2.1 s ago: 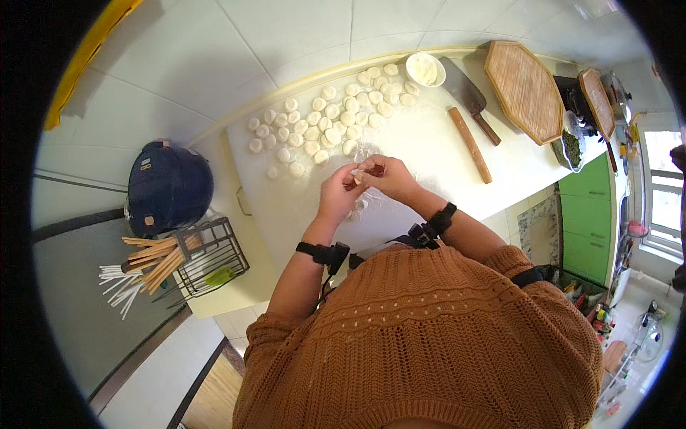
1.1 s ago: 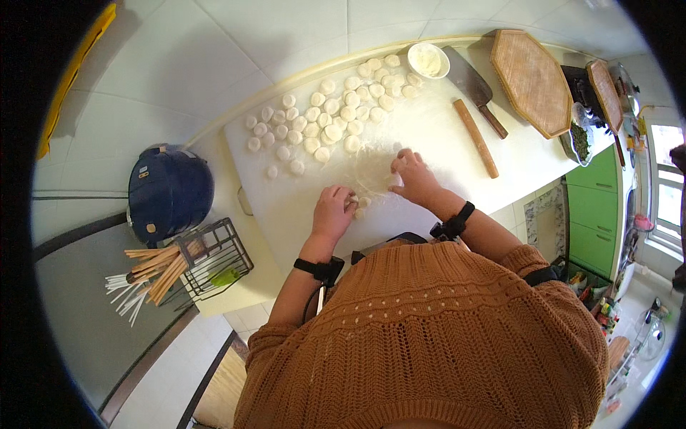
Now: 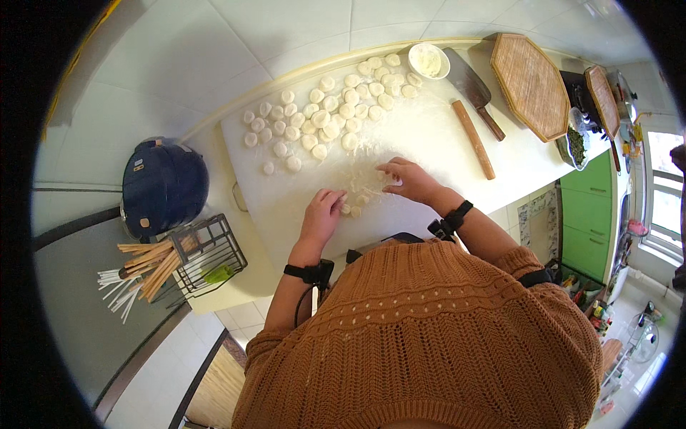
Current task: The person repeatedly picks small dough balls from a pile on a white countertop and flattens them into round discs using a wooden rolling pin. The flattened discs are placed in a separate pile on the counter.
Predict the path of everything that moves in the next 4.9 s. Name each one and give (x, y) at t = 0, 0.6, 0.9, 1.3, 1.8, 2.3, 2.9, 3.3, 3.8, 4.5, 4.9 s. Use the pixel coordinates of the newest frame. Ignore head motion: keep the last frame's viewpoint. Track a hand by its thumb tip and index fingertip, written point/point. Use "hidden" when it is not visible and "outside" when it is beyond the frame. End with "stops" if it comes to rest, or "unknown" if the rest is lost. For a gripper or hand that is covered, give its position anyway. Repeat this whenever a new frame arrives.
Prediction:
white dough piece: hidden hidden (335, 190) (332, 174) (332, 163) (332, 163) (332, 163) (332, 163) (332, 163) (332, 163) hidden
white dough piece: hidden hidden hidden hidden hidden (332, 208) (326, 211) (331, 204) (344, 193) (342, 190) hidden
white dough piece: hidden hidden hidden hidden hidden (354, 212) (354, 212) (354, 212) (377, 191) (366, 177) (369, 137)
left hand: (341, 203)/(343, 193) (337, 208)/(339, 196) (335, 196)/(334, 188) (337, 183)/(331, 167) (348, 221)/(350, 201) (335, 218)/(330, 205) (328, 216)/(323, 206) (332, 209)/(328, 199) (343, 202)/(335, 181) (346, 196)/(335, 178) (354, 198)/(338, 173)
right hand: (383, 184)/(383, 175) (327, 178)/(327, 138) (364, 177)/(363, 162) (372, 156)/(377, 137) (381, 185)/(376, 178) (365, 194)/(361, 177) (358, 182)/(359, 161) (360, 185)/(366, 165) (382, 199)/(375, 185) (361, 186)/(360, 166) (374, 153)/(382, 141)

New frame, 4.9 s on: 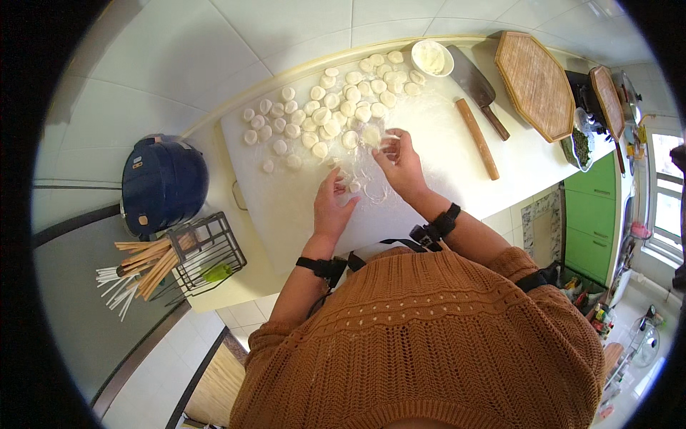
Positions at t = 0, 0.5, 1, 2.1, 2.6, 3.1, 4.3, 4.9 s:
left hand: (355, 197)/(339, 171) (308, 202)/(294, 189) (338, 177)/(340, 159) (296, 204)/(295, 196) (316, 202)/(305, 182) (379, 201)/(371, 169) stops
right hand: (376, 152)/(384, 139) (305, 180)/(303, 147) (367, 194)/(371, 185) (316, 199)/(308, 167) (371, 135)/(380, 114) (388, 117)/(395, 103) (366, 82)/(373, 70) (372, 129)/(373, 107)

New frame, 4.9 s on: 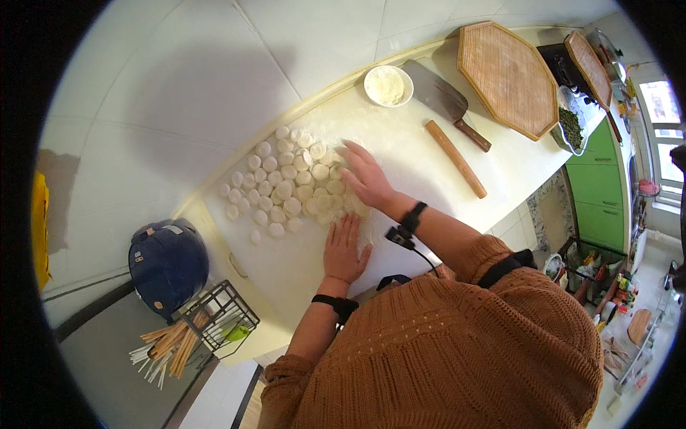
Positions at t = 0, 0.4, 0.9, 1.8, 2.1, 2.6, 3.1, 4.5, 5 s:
wooden rolling pin: (456, 159) (456, 159) (456, 159) (456, 159) (456, 159) (456, 159) (456, 159) (384, 254) (392, 232)
white dough piece: hidden hidden hidden hidden hidden hidden (349, 227) (304, 254) (313, 263)
left hand: (369, 245)/(358, 216) (353, 241)/(344, 220) (333, 210)/(313, 193) (324, 244)/(310, 222) (364, 248)/(359, 218) (357, 250)/(362, 237) (351, 228)/(350, 216) (302, 254)/(301, 247) (311, 263)/(309, 259)
right hand: (344, 176)/(341, 152) (374, 219)/(372, 204) (367, 169)/(370, 159) (349, 230)/(334, 209) (375, 176)/(366, 157) (384, 192)/(380, 174) (355, 233)/(352, 212) (395, 245)/(384, 237) (399, 228)/(387, 220)

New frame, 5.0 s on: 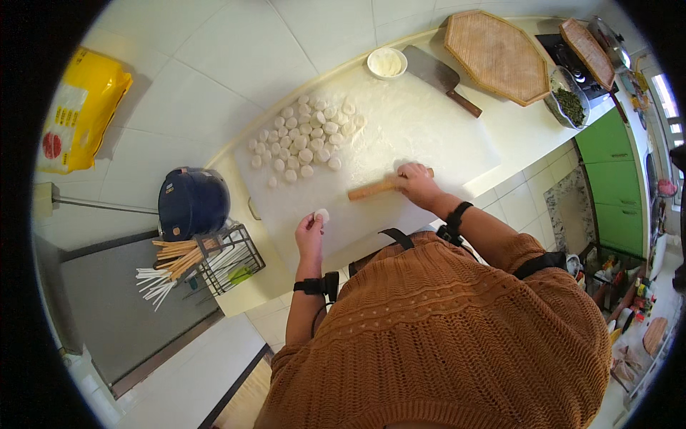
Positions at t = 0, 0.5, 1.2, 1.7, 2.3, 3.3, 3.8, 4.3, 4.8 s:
wooden rolling pin: (390, 184) (399, 151) (395, 162) (386, 179) (380, 169) stops
white dough piece: (322, 216) (328, 216) (329, 208) (358, 188) hidden hidden (353, 164) stops
left hand: (319, 215)/(319, 213) (323, 216)/(323, 214) (326, 208)/(325, 206) (362, 192)/(358, 188) (359, 180)/(355, 172) (357, 181)/(357, 172) (354, 174)/(351, 160) (353, 178)/(347, 161) (355, 178)/(354, 164)
right hand: (400, 187)/(389, 179) (405, 160)/(400, 153) (407, 173)/(401, 166) (362, 162)/(360, 138) (356, 153)/(355, 128) (368, 167)/(366, 139) (355, 142)/(355, 117) (359, 147)/(359, 123) (365, 157)/(364, 130)

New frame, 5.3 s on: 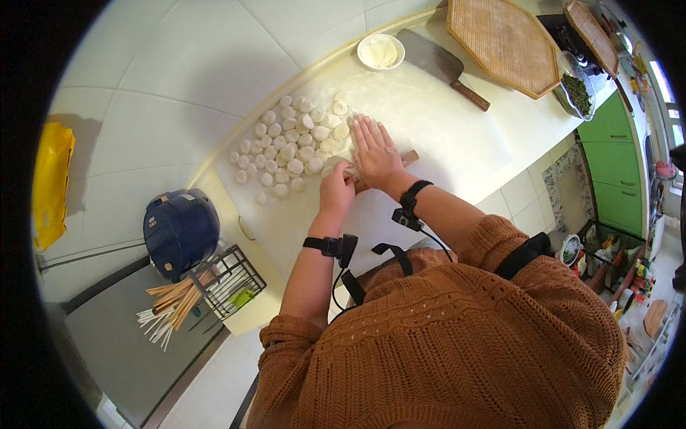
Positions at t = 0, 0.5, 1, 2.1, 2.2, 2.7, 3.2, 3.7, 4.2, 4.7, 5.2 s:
wooden rolling pin: (384, 174) (385, 180) (380, 185) (395, 207) (396, 207) (396, 204) (385, 177) (389, 178) (386, 190) (390, 194) (392, 198)
white dough piece: (350, 173) (350, 175) (350, 180) (352, 194) (340, 205) (283, 236) stops
white dough piece: (329, 173) (329, 173) (329, 173) (329, 173) (329, 173) (329, 174) (343, 175) (357, 176) (356, 180) (364, 187) (365, 188)
left hand: (352, 182)/(349, 163) (352, 182)/(350, 169) (352, 181)/(346, 162) (343, 187)/(335, 173) (328, 207)/(316, 195) (328, 185)/(318, 175) (359, 185)/(357, 169) (359, 186)/(354, 172) (357, 186)/(352, 172) (363, 185)/(359, 170) (358, 186)/(351, 168)
right hand: (360, 154)/(358, 124) (364, 165)/(362, 135) (361, 165)/(361, 134) (391, 204)/(389, 176) (396, 208)/(394, 178) (399, 199)/(395, 170) (362, 155)/(358, 126) (368, 165)/(368, 135) (376, 175)/(376, 144) (380, 178)/(381, 150) (388, 186)/(386, 155)

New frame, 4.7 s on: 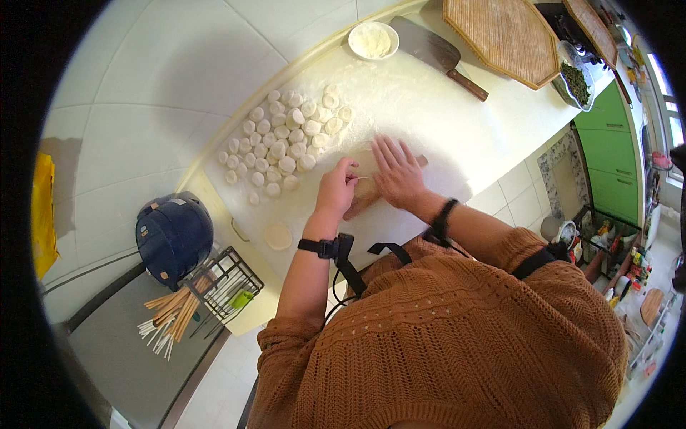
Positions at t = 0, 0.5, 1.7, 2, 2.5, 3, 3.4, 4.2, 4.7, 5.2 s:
wooden rolling pin: (386, 188) (388, 193) (385, 167) (391, 197) (390, 197) (390, 194) (393, 198) (393, 193) (418, 175) (398, 174)
white dough piece: (359, 182) (360, 183) (348, 166) (355, 184) (354, 184) (355, 190) (347, 183) (279, 232) stops
white dough piece: hidden hidden hidden hidden hidden hidden (292, 182) (292, 182) (354, 166) (376, 171)
left hand: (358, 180)/(353, 164) (353, 180)/(345, 162) (353, 174)/(342, 154) (345, 186)/(331, 170) (346, 184)/(330, 166) (344, 187)/(332, 172) (339, 179)/(324, 163) (266, 237)/(248, 237) (349, 172)/(352, 156) (368, 168)/(362, 150)
right hand: (376, 172)/(375, 143) (384, 180)/(381, 148) (355, 148)/(361, 118) (389, 192)/(392, 164) (386, 191)/(386, 160) (384, 185)/(384, 156) (388, 191)/(385, 161) (391, 187)/(388, 158) (418, 170)/(417, 140) (387, 162)/(386, 132)

